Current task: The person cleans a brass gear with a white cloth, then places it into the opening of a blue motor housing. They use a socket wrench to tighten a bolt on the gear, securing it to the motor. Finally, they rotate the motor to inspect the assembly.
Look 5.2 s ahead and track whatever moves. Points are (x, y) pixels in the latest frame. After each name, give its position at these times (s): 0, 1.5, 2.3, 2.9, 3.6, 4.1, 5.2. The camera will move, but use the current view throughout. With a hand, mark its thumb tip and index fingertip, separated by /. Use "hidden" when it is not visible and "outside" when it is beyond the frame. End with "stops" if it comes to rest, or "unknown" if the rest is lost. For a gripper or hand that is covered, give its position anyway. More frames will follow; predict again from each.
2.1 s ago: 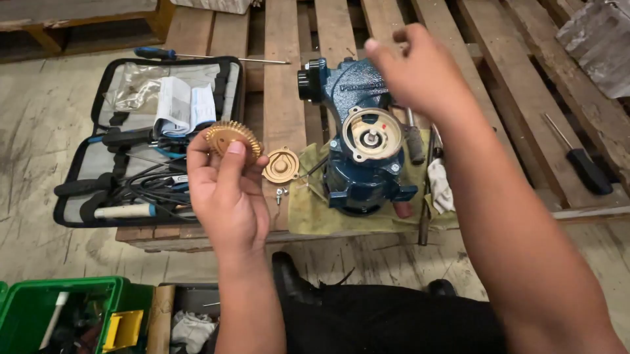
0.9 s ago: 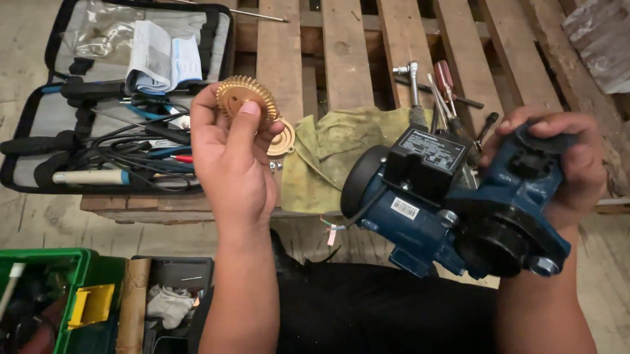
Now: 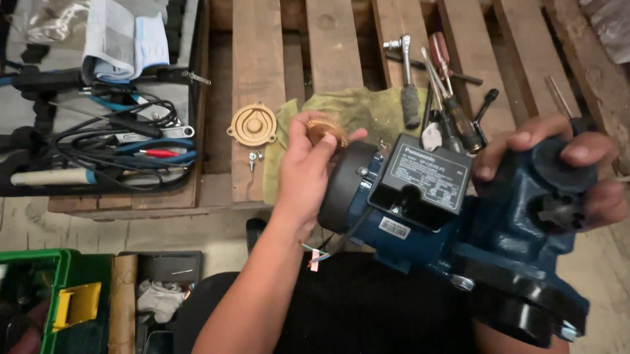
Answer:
brass gear (toothed impeller): (327, 133) (223, 103) (315, 104) (324, 104) (325, 121) (350, 129) (417, 166)
blue pump motor: (468, 221) (375, 91) (375, 77) (398, 70) stops
small piece of sandpaper: (393, 179) (393, 179) (393, 179) (393, 179) (394, 178) (480, 120) (433, 163)
left hand: (332, 135)/(325, 117) (228, 101)/(209, 82) (304, 116)/(302, 80) (317, 119)/(296, 99) (330, 123)/(309, 94) (341, 145)/(334, 89) (413, 189)/(418, 135)
right hand: (615, 186)/(565, 159) outside outside (466, 105)/(451, 85) (393, 177)/(401, 174) (496, 124)/(488, 121) (425, 164)/(459, 154)

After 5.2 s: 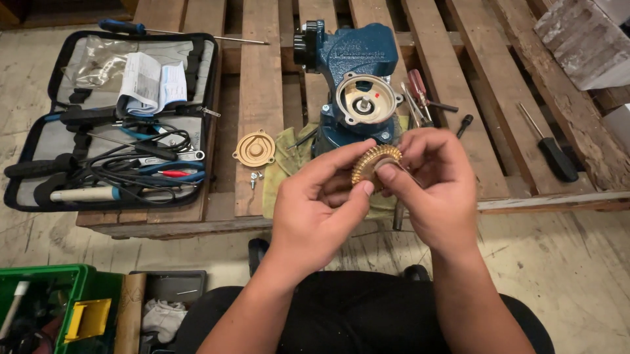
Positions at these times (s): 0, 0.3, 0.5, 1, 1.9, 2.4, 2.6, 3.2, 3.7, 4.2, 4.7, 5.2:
brass gear (toothed impeller): (376, 169) (371, 165) (376, 166) (372, 155) (381, 161) stops
small piece of sandpaper: (388, 165) (391, 165) (390, 161) (391, 159) (392, 150) (389, 157) (391, 155) (395, 159) (394, 158) (393, 151) stops
left hand: (371, 185)/(372, 143) (365, 177)/(361, 145) (371, 180)/(369, 147) (367, 172)/(365, 138) (371, 171)/(369, 137) (370, 169)/(368, 137) (378, 174)/(377, 141) (369, 166)/(364, 138) stops
right hand: (385, 169)/(411, 159) (384, 168)/(387, 142) (386, 163)/(395, 143) (393, 163)/(407, 153) (389, 154)/(387, 138) (386, 159)/(387, 140) (386, 155)/(385, 144) (391, 158)/(381, 148) (389, 158)/(379, 146) stops

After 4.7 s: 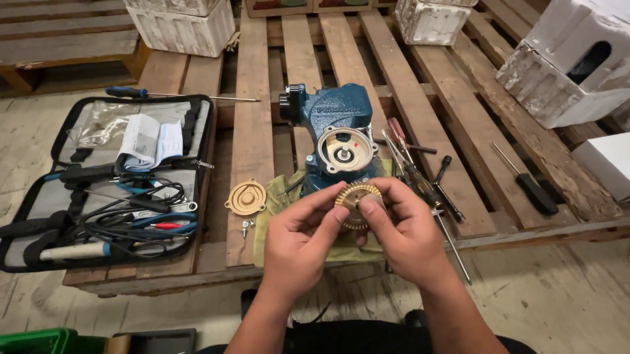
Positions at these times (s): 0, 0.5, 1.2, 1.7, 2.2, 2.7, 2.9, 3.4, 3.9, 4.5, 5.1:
brass gear (toothed impeller): (358, 205) (361, 208) (362, 204) (357, 206) (358, 208) (358, 206) (359, 206) (362, 207) (355, 205) (359, 205) (348, 197)
small piece of sandpaper: (371, 201) (368, 199) (366, 197) (369, 203) (367, 203) (369, 204) (367, 202) (371, 198) (363, 211) (370, 200) (382, 198)
left hand: (344, 214)/(344, 186) (347, 214)/(347, 187) (348, 216)/(347, 188) (345, 213)/(344, 182) (346, 213)/(344, 182) (350, 214)/(348, 183) (353, 218)/(349, 189) (359, 224)/(352, 186) (345, 216)/(336, 177) (354, 220)/(348, 186) (335, 205)/(326, 177)
right hand: (363, 206)/(355, 195) (363, 202)/(356, 196) (363, 200)/(358, 198) (364, 203)/(354, 193) (362, 204)/(353, 194) (364, 204)/(352, 194) (363, 202)/(352, 194) (370, 199)/(360, 194) (353, 216)/(353, 192) (368, 198)/(353, 193) (378, 199)/(384, 180)

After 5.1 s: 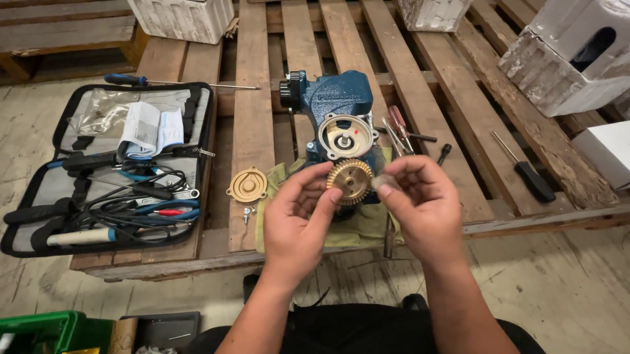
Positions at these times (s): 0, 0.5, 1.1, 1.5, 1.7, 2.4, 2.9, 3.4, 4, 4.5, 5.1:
brass gear (toothed impeller): (349, 182) (358, 185) (362, 187) (363, 187) (364, 187) (345, 160) (395, 241) (372, 168) (362, 178) (370, 183) (362, 183)
small piece of sandpaper: (383, 183) (362, 186) (365, 191) (367, 190) (364, 188) hidden hidden (379, 168) (371, 180) (374, 178) (366, 183)
left hand: (336, 190)/(327, 163) (341, 194)/(332, 163) (350, 196)/(345, 166) (352, 200)/(346, 168) (350, 198)/(349, 172) (335, 173)/(326, 149) (387, 256)/(388, 227) (364, 191)/(352, 150) (350, 191)/(343, 159) (356, 204)/(348, 165) (348, 201)/(344, 166)
right hand: (378, 184)/(385, 166) (357, 190)/(374, 164) (357, 193)/(360, 171) (359, 192)/(362, 172) (360, 193)/(364, 181) (345, 166)/(337, 157) (395, 244)/(388, 234) (375, 173)/(374, 158) (365, 181)/(364, 165) (370, 182)/(369, 172) (363, 188)/(366, 173)

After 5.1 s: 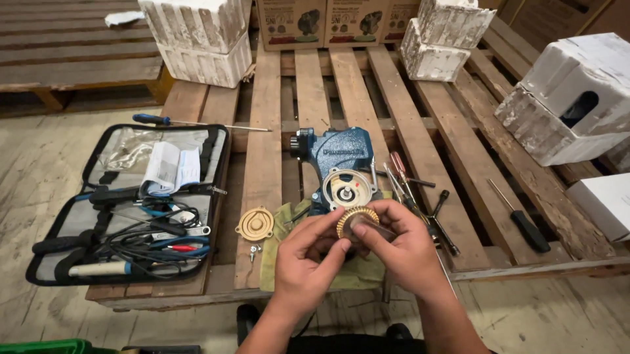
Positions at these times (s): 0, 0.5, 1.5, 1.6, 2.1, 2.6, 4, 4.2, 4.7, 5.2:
brass gear (toothed impeller): (357, 225) (357, 227) (361, 228) (357, 227) (346, 222) (355, 230) (361, 235) (359, 234) (366, 228) (362, 243)
small piece of sandpaper: (361, 224) (362, 227) (364, 225) (363, 230) (386, 209) (371, 216) (370, 222) (375, 222) (384, 209) (367, 228)
left hand: (345, 240)/(343, 210) (345, 237)/(342, 210) (350, 242)/(347, 214) (345, 239)/(342, 213) (335, 233)/(327, 205) (344, 242)/(341, 213) (351, 247)/(350, 220) (347, 244)/(346, 217) (357, 252)/(347, 210) (345, 245)/(346, 217)
right hand: (359, 229)/(362, 215) (356, 231)/(357, 219) (358, 228)/(362, 223) (359, 234)/(358, 220) (387, 213)/(381, 208) (372, 222)/(375, 216) (366, 227)/(368, 220) (373, 225)/(366, 219) (383, 214)/(379, 209) (365, 233)/(367, 216)

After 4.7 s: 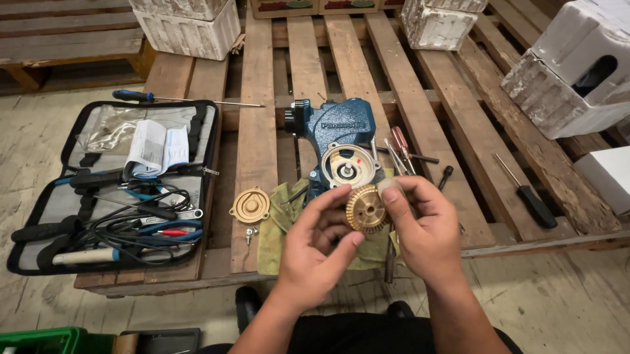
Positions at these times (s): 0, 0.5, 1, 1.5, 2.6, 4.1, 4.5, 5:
brass gear (toothed impeller): (368, 208) (364, 225) (365, 224) (348, 205) (344, 145) (355, 173) stops
small piece of sandpaper: (388, 188) (370, 208) (376, 206) (380, 202) (359, 138) (357, 171) stops
left hand: (359, 235)/(348, 189) (346, 228)/(347, 197) (354, 233)/(352, 204) (334, 214)/(327, 190) (336, 146)/(332, 118) (341, 184)/(331, 167) stops
right hand: (388, 192)/(382, 187) (367, 213)/(369, 195) (371, 212)/(366, 190) (382, 207)/(384, 196) (349, 144)/(354, 140) (346, 178)/(348, 159) (349, 174)/(348, 159) (347, 168)/(348, 159)

